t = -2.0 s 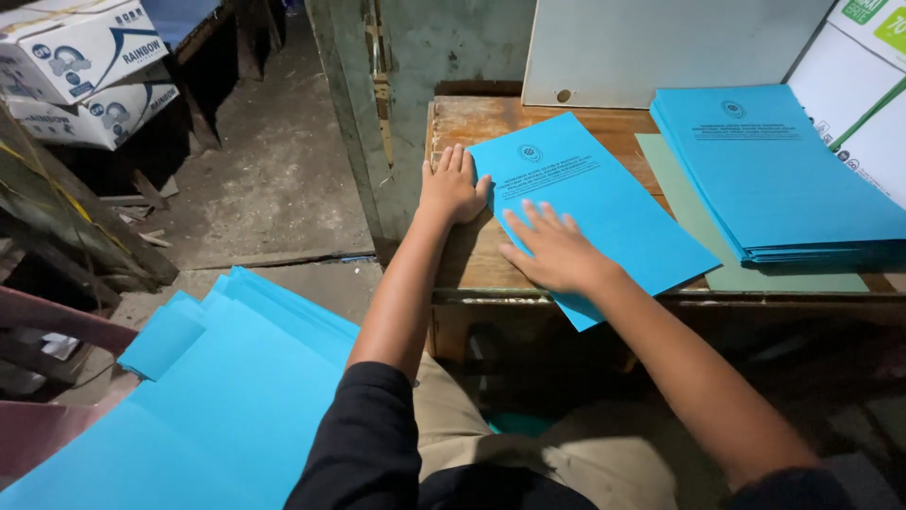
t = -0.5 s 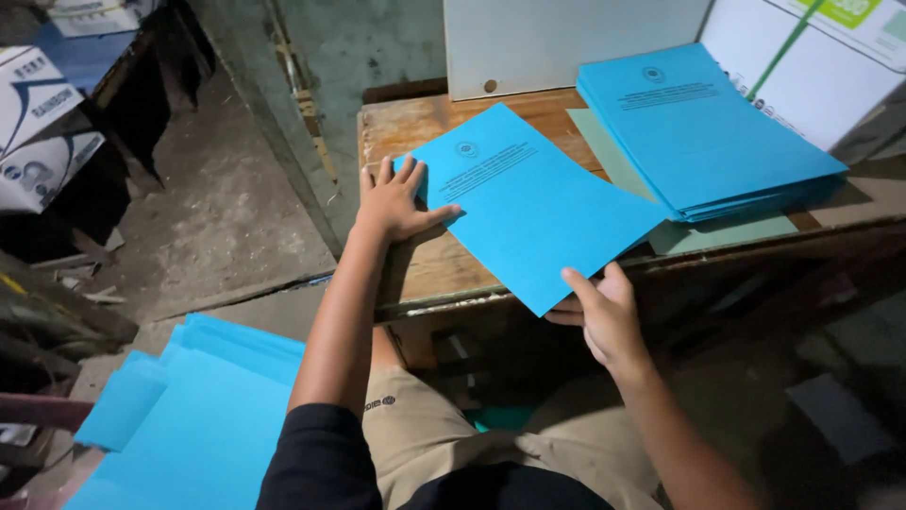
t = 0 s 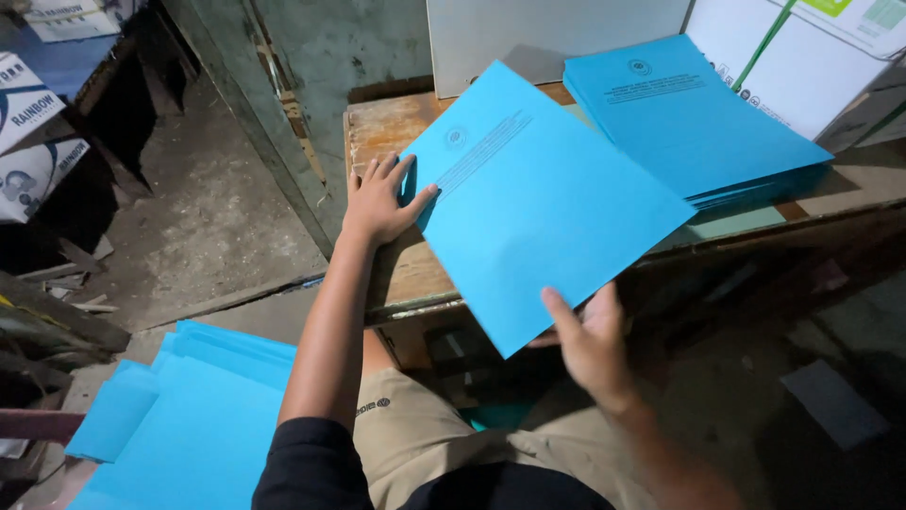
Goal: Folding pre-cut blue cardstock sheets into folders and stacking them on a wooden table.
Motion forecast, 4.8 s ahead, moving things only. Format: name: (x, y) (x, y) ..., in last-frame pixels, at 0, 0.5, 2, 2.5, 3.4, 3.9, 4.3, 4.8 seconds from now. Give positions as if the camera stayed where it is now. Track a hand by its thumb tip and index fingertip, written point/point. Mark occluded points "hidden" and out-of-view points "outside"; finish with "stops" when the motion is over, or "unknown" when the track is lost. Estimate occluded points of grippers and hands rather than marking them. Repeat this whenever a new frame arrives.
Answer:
blue cardstock folder: (535, 201) (690, 123) hidden hidden hidden hidden (669, 117) (669, 117)
blue cardstock folder: (184, 453) (184, 453) (184, 453) outside outside outside outside (402, 232)
left hand: (438, 188)/(414, 159) (436, 192)/(410, 159) (225, 378)/(189, 368) (259, 460)/(223, 457) (272, 447)/(211, 451) (255, 443)/(206, 448) (230, 322)/(177, 298) (526, 243)/(498, 189)
right hand: (552, 286)/(574, 264) (740, 176)/(755, 168) (250, 390)/(247, 355) (281, 432)/(280, 392) (295, 433)/(299, 368) (286, 398)/(281, 395) (242, 322)/(238, 310) (544, 250)/(565, 232)

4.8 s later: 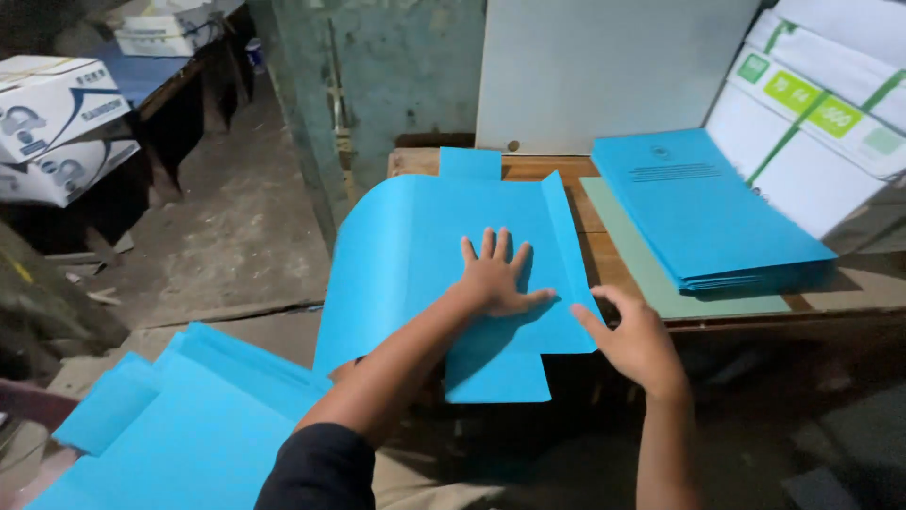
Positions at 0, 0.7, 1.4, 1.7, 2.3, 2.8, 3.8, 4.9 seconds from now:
blue cardstock folder: (450, 269) (444, 274) (437, 269) (435, 270) (431, 257) (431, 251) (430, 265) (451, 312)
left hand: (552, 298)/(529, 246) (557, 297)/(545, 256) (555, 295)/(527, 248) (553, 293)/(526, 247) (549, 273)/(524, 232) (551, 259)/(521, 225) (490, 346)/(495, 303) (499, 235)/(472, 187)
right hand: (571, 307)/(591, 293) (538, 240)/(543, 230) (513, 210)/(541, 196) (527, 254)/(549, 234) (556, 335)/(565, 294) (541, 368)/(573, 304) (544, 317)/(565, 309) (538, 231)/(555, 216)

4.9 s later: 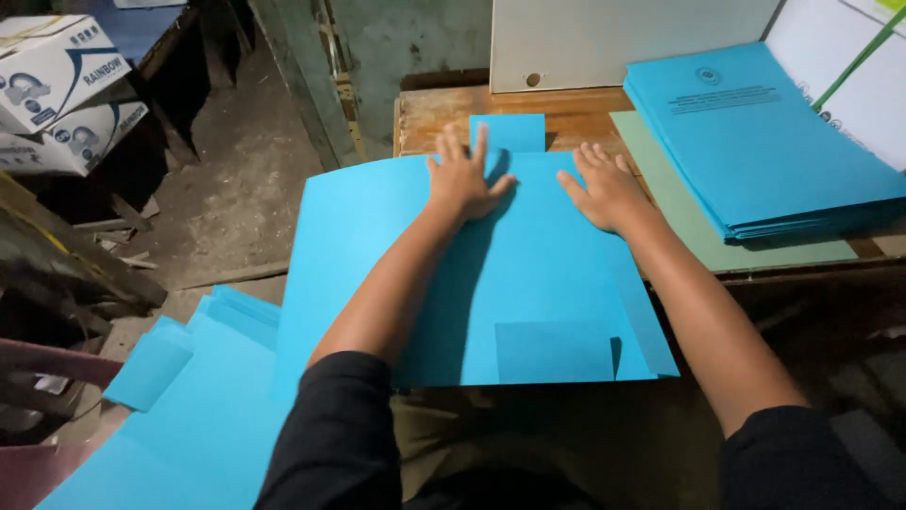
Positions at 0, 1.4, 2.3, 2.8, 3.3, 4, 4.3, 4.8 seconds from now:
blue cardstock folder: (460, 269) (441, 271) (445, 265) (446, 271) (445, 271) (461, 269) (461, 269) (471, 250)
left hand: (514, 181)/(482, 127) (517, 186)/(514, 166) (518, 186)/(508, 157) (532, 195)/(499, 152) (528, 193)/(497, 154) (446, 397)/(435, 352) (429, 382)/(399, 342) (469, 372)/(461, 345)
right hand: (558, 174)/(577, 156) (510, 178)/(523, 156) (514, 177)/(520, 159) (517, 169)/(557, 145) (543, 234)/(562, 200) (552, 234)/(564, 192) stops

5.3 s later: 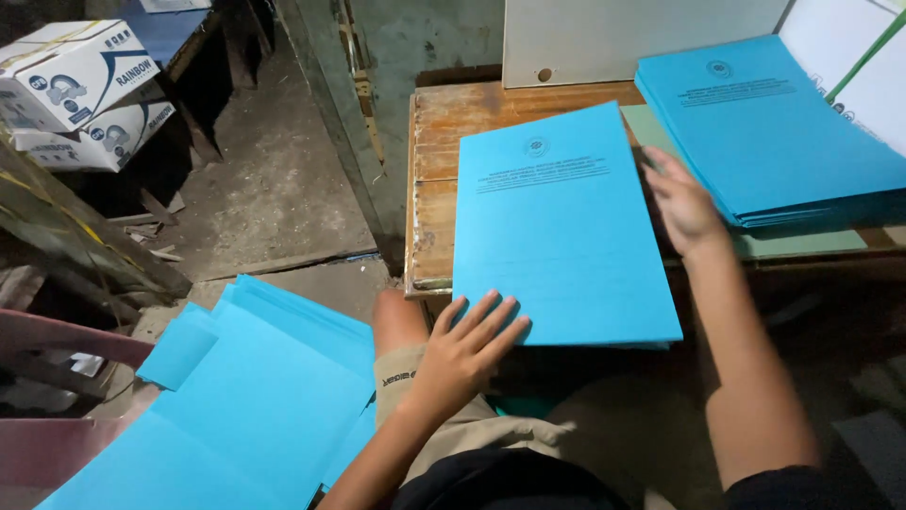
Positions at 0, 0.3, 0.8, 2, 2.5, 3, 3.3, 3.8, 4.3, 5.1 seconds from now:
blue cardstock folder: (558, 227) (553, 193) (553, 178) (560, 174) (559, 171) (557, 179) (550, 174) (550, 190) (540, 212) (552, 250)
left hand: (498, 337)/(525, 319) (570, 302)/(579, 273) (519, 229)/(515, 197) (469, 156)/(441, 141) (472, 159)/(440, 141) (478, 165)/(442, 142) (534, 198)/(499, 162) (597, 305)/(574, 236) (576, 332)/(562, 264) (529, 208)/(485, 171)
right hand: (648, 169)/(647, 148) (649, 149)/(643, 136) (526, 230)/(550, 190) (445, 228)/(473, 188) (505, 316)/(516, 247) (595, 220)/(596, 198) (573, 228)/(598, 192) (584, 219)/(599, 208) (594, 232)/(634, 199) (535, 201)/(569, 170)

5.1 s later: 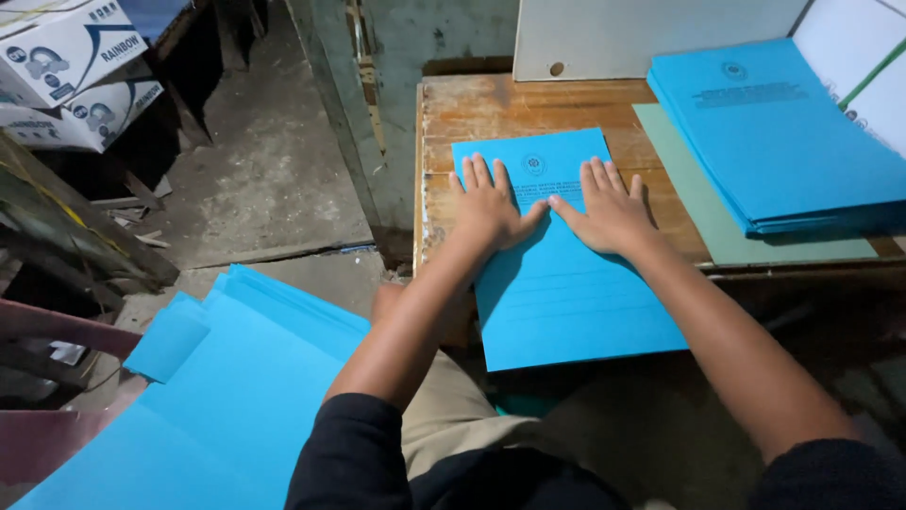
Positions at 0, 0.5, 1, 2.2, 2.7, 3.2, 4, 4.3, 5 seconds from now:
blue cardstock folder: (559, 248) (552, 246) (548, 251) (609, 226) (764, 132) stops
blue cardstock folder: (191, 422) (191, 422) (191, 422) (191, 422) (191, 422) (191, 422) outside (162, 483) (143, 498)
left hand: (544, 206)/(499, 166) (530, 179)/(502, 148) (521, 177)/(462, 150) (537, 177)/(516, 152) (554, 208)/(538, 171) (542, 211)/(536, 174) (333, 356)/(303, 344) (337, 359)/(285, 361) (357, 379)/(289, 373)
right hand: (550, 198)/(584, 168) (525, 165)/(532, 140) (554, 179)/(598, 157) (650, 333)/(672, 312) (791, 213)/(859, 195) (544, 214)/(529, 189) (346, 334)/(311, 319) (328, 366)/(309, 355) (344, 382)/(340, 360)

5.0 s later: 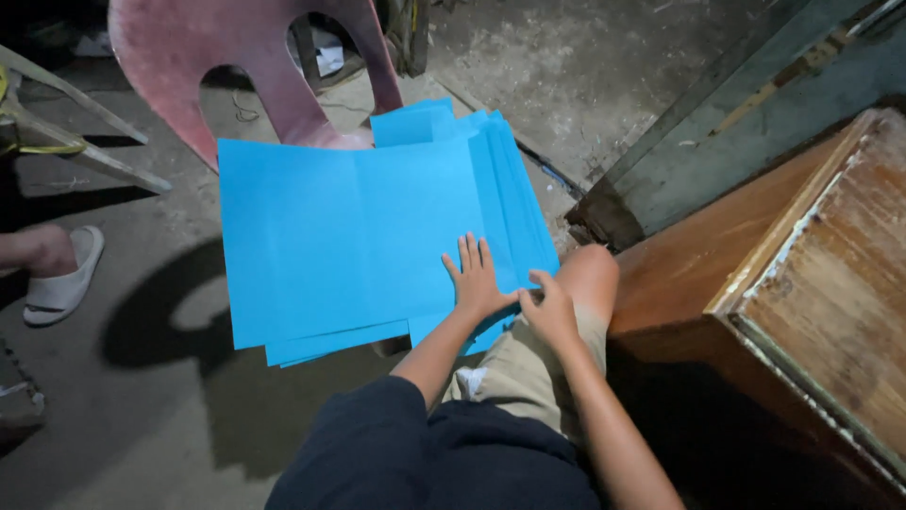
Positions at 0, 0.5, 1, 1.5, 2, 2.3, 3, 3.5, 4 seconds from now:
blue cardstock folder: (361, 238) (365, 241) (378, 242) (404, 253) (905, 214) outside outside outside outside
left hand: (523, 296)/(483, 241) (526, 283)/(488, 237) (517, 235)/(490, 203) (530, 226)/(525, 185) outside outside outside outside outside
right hand: (519, 292)/(528, 271) (523, 284)/(530, 273) (524, 286)/(532, 269) (525, 295)/(543, 252) (886, 368)/outside outside outside outside outside

